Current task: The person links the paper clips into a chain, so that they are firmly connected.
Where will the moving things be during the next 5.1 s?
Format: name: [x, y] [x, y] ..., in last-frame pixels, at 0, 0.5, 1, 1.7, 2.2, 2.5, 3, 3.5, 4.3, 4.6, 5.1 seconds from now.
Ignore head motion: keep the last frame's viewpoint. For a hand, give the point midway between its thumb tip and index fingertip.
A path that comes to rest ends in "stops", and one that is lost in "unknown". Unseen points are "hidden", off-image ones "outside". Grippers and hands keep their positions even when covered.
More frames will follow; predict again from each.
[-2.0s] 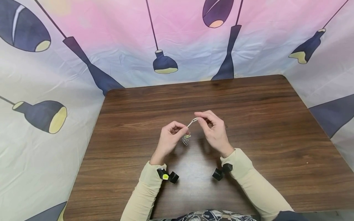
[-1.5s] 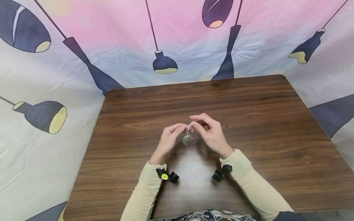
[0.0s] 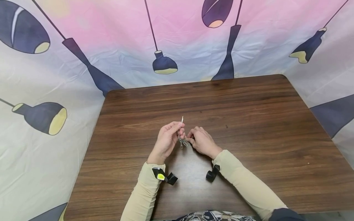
paper clip chain: [180, 133] [179, 134] [179, 134] [179, 133] [182, 134] [182, 134] stops
yellow paper clip: hidden [192, 127] [194, 124] [191, 123] [187, 125] [188, 124] [188, 124] [191, 121] [188, 123] [187, 122] [182, 121]
right hand: [184, 139] [189, 127] [191, 123] [188, 124] [185, 125] [185, 125] [187, 124] [189, 121] [186, 125] [182, 139] [183, 139]

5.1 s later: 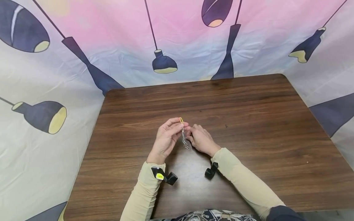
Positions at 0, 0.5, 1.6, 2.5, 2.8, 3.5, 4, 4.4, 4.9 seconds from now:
yellow paper clip: [181, 120] [181, 119] [188, 123] [188, 130] [187, 131] [179, 128] [180, 127] [181, 128] [184, 131]
white paper clip: hidden [193, 123] [190, 124] [192, 124] [191, 124] [181, 116] [181, 117] [183, 118] [186, 121]
white paper clip: [189, 138] [189, 138] hidden hidden hidden [189, 137] [191, 137] [190, 121] [188, 122]
left hand: [178, 124] [178, 124] [184, 126] [185, 127] [184, 129] [177, 123] [177, 123] [179, 124] [181, 127]
right hand: [183, 138] [189, 121] [186, 124] [188, 120] [189, 118] [185, 138] [187, 136] [186, 121] [185, 123]

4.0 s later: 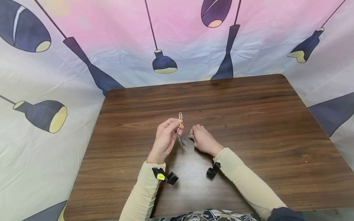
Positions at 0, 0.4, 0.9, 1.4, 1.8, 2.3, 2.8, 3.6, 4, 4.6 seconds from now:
yellow paper clip: [179, 126] [181, 128] [183, 130] [186, 132] [185, 132] [182, 132] [177, 131] [183, 130] [181, 132] hidden
white paper clip: [180, 116] [182, 117] [185, 120] [188, 124] [185, 127] hidden hidden hidden hidden hidden
white paper clip: [190, 136] [190, 120] [188, 121] [190, 120] [188, 124] [186, 120] [180, 117] [180, 119] [182, 120] [183, 121]
left hand: [177, 122] [178, 124] [180, 126] [185, 129] [184, 127] [181, 125] [176, 123] stops
right hand: [186, 136] [186, 120] [185, 122] [187, 120] [184, 121] [181, 137] [180, 137] [184, 140] [188, 122] [184, 121]

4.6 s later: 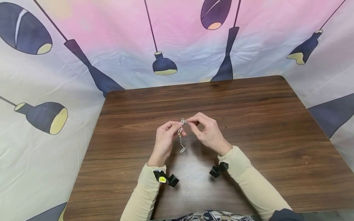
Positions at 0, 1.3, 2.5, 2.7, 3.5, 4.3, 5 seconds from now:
paper clip chain: [180, 136] [173, 136] [181, 135] [184, 136] [177, 127] [175, 125] [197, 126]
yellow paper clip: hidden [173, 135] hidden hidden [176, 125] [168, 122] [184, 132]
white paper clip: [185, 122] [167, 116] [184, 120] [185, 122] hidden hidden hidden
yellow paper clip: hidden hidden [187, 117] [188, 118] [165, 99] [147, 99] [181, 112]
left hand: [178, 125] [166, 121] [181, 126] [184, 127] [166, 103] [149, 102] [179, 118]
right hand: [184, 123] [172, 135] [184, 116] [185, 116] [178, 138] [202, 135] [216, 106]

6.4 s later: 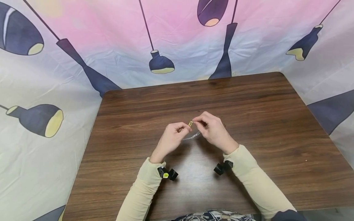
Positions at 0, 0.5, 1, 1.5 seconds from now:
left hand: [185, 130] [178, 125] [176, 125] [180, 129]

